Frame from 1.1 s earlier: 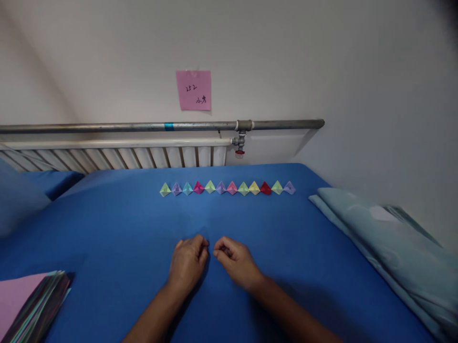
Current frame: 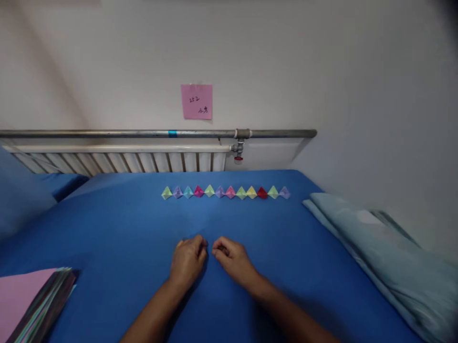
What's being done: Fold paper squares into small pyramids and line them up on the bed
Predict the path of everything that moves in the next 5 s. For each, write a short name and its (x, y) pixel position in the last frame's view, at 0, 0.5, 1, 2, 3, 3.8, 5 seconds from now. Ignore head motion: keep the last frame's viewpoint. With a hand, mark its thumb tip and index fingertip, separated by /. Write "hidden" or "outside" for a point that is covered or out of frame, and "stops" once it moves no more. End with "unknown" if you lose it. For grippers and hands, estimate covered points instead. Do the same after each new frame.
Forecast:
pink paper square: (18, 297) (18, 297) (18, 297) (31, 284) hidden (163, 277) outside
left hand: (202, 247)/(206, 247) (200, 248)/(204, 249) (191, 263)/(196, 261) (18, 311)/(4, 305) unknown
right hand: (215, 250)/(214, 254) (214, 252)/(211, 257) (204, 270)/(198, 268) (200, 280)/(193, 279) (201, 282)/(194, 281) (194, 294)/(185, 287) outside

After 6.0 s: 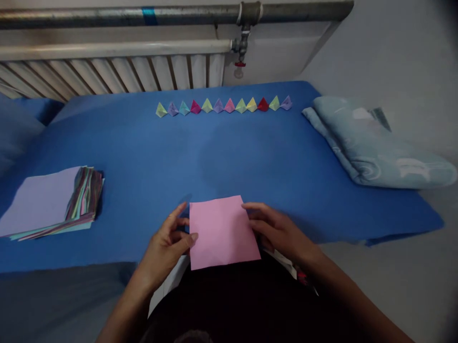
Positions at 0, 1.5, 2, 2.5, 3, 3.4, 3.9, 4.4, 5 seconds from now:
pink paper square: (221, 232) (220, 228) (216, 214) (216, 211) (217, 210) (219, 215) (219, 213) (213, 211) (209, 206)
left hand: (195, 232)/(186, 205) (195, 244)/(205, 231) (197, 227)/(197, 225) (197, 220)/(189, 219) (215, 231)/(219, 223) (213, 231)/(216, 225) (216, 233)/(219, 223) (215, 227)/(222, 224) (214, 218)/(215, 215)
right hand: (251, 220)/(240, 206) (251, 235)/(231, 225) (245, 213)/(241, 194) (241, 208)/(237, 192) (237, 206)/(225, 187) (238, 207)/(231, 204) (235, 210)/(225, 199) (247, 218)/(232, 213) (234, 209)/(236, 212)

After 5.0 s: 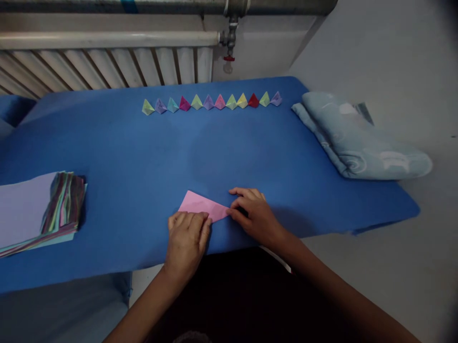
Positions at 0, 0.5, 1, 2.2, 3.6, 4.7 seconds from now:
pink paper square: (203, 208) (201, 207) (202, 207) (207, 209) (219, 231) (216, 220)
left hand: (208, 220)/(209, 217) (208, 218)/(208, 210) (203, 221)/(215, 211) (216, 229)/(215, 219) (205, 236)/(216, 232) (210, 234)/(212, 230)
right hand: (229, 209)/(231, 212) (228, 209)/(233, 212) (230, 208)/(235, 211) (237, 229)/(225, 221) (224, 215)/(216, 202) (241, 236)/(238, 237)

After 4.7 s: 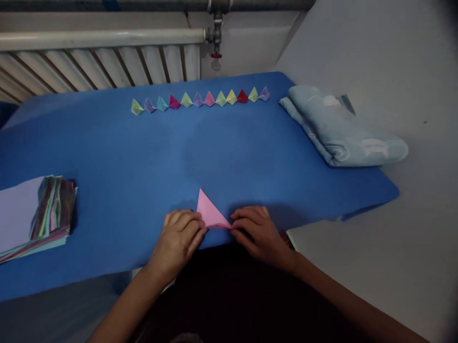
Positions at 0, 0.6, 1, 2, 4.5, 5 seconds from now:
pink paper square: (210, 214) (213, 223) (211, 217) (210, 215) (207, 175) (195, 135)
left hand: (205, 228)/(206, 224) (203, 236)/(207, 227) (204, 230)/(208, 225) (205, 221)/(202, 222) (200, 166)/(195, 177) (189, 130)/(187, 138)
right hand: (234, 228)/(232, 229) (240, 236)/(237, 232) (236, 230)/(235, 232) (235, 225)/(236, 230) (237, 184)/(218, 182) (223, 137)/(206, 132)

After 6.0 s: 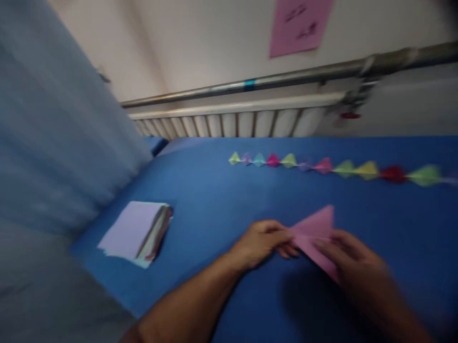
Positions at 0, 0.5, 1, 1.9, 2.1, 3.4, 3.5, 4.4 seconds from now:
pink paper square: (318, 239) (316, 256) (336, 279) (334, 274) (334, 274) (300, 258) (301, 259) (307, 264)
left hand: (300, 233)/(292, 238) (301, 242)/(288, 247) (312, 255)/(297, 260) (312, 256)/(298, 262) (311, 257)/(297, 261) (294, 255)/(297, 232) (294, 257)/(297, 236) (312, 250)/(294, 226)
right hand: (314, 234)/(309, 239) (364, 257)/(336, 244) (363, 255)/(346, 247) (339, 264)/(333, 249) (329, 265)/(324, 255) (308, 254)/(299, 250) (311, 256)/(296, 242) (319, 260)/(296, 240)

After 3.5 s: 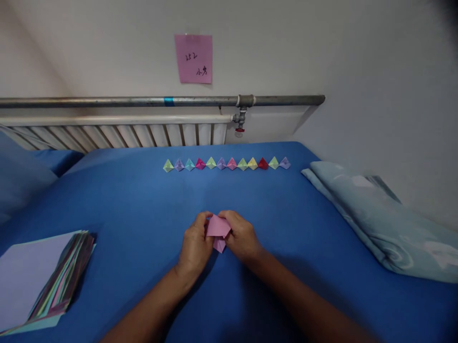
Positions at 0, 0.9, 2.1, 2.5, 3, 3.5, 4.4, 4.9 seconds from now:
pink paper square: (218, 231) (218, 232) (219, 231) (220, 225) (219, 243) (223, 246) stops
left hand: (214, 231)/(214, 215) (217, 220)/(210, 209) (215, 216)/(212, 226) (216, 221)/(212, 229) (208, 229)/(213, 227) (211, 249)/(221, 246) (214, 245)/(217, 244) (212, 240)/(212, 244)
right hand: (224, 226)/(215, 220) (225, 226)/(211, 218) (225, 219)/(226, 231) (226, 220)/(226, 217) (225, 234)/(221, 231) (237, 245)/(226, 243) (232, 245)/(228, 245) (236, 238)/(234, 243)

